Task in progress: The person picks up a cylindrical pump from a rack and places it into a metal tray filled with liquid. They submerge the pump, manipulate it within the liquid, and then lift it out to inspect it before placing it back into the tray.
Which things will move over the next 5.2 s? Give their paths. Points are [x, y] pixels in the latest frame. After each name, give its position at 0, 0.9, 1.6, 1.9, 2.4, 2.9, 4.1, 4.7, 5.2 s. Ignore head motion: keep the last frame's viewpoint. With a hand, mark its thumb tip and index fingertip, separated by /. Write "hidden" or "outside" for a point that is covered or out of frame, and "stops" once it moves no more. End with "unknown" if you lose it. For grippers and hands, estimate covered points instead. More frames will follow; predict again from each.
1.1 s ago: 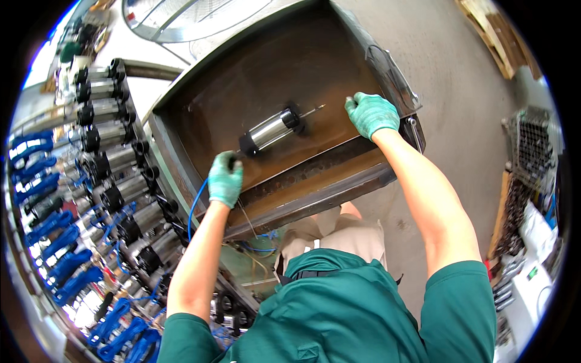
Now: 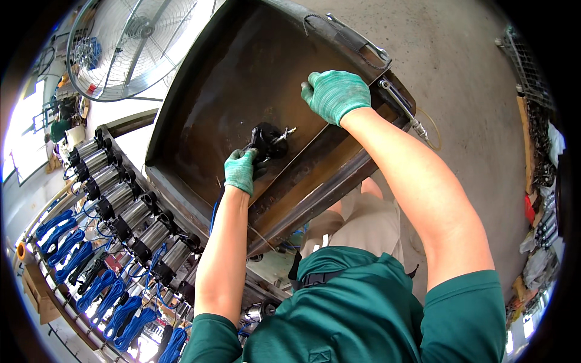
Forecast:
steel cylindrical pump with black ends and blue cable: [266, 142] [264, 145] [265, 146] [265, 146] [264, 146] [234, 165] [273, 224] [273, 232] [280, 218]
T-shaped metal rod fitting: [284, 135] [284, 139] [284, 140] [285, 140] [284, 139] [258, 147] [244, 244] [248, 233] [253, 232]
left hand: [254, 148]/[251, 152] [252, 155]/[251, 157] [253, 155]/[251, 158] [254, 155]/[249, 161] [253, 154]/[250, 159] [219, 182]/[217, 196] [313, 221]/[302, 223] [228, 253]/[221, 245] [253, 251]/[236, 242]
right hand: [308, 86]/[320, 88] [310, 85]/[322, 88] [310, 85]/[322, 89] [310, 85]/[323, 89] [309, 84]/[324, 87] [295, 98]/[302, 84] [329, 180]/[325, 173] [282, 217]/[272, 198] [293, 201]/[284, 194]

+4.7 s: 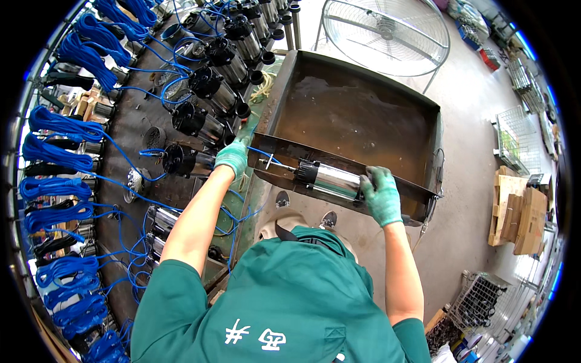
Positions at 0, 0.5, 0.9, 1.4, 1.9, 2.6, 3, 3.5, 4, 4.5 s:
T-shaped metal rod fitting: [277, 163] [281, 168] [285, 168] [285, 169] [283, 168] [283, 167] [285, 168] [284, 168] [276, 159] [263, 144]
left hand: [243, 153]/[246, 142] [263, 175]/[263, 156] [272, 172]/[277, 160] [280, 157]/[277, 161] [272, 175]/[281, 160] [274, 167]/[276, 158] [277, 163]/[277, 160] [276, 159]/[278, 155] [264, 156]/[267, 157] [255, 145]/[256, 142]

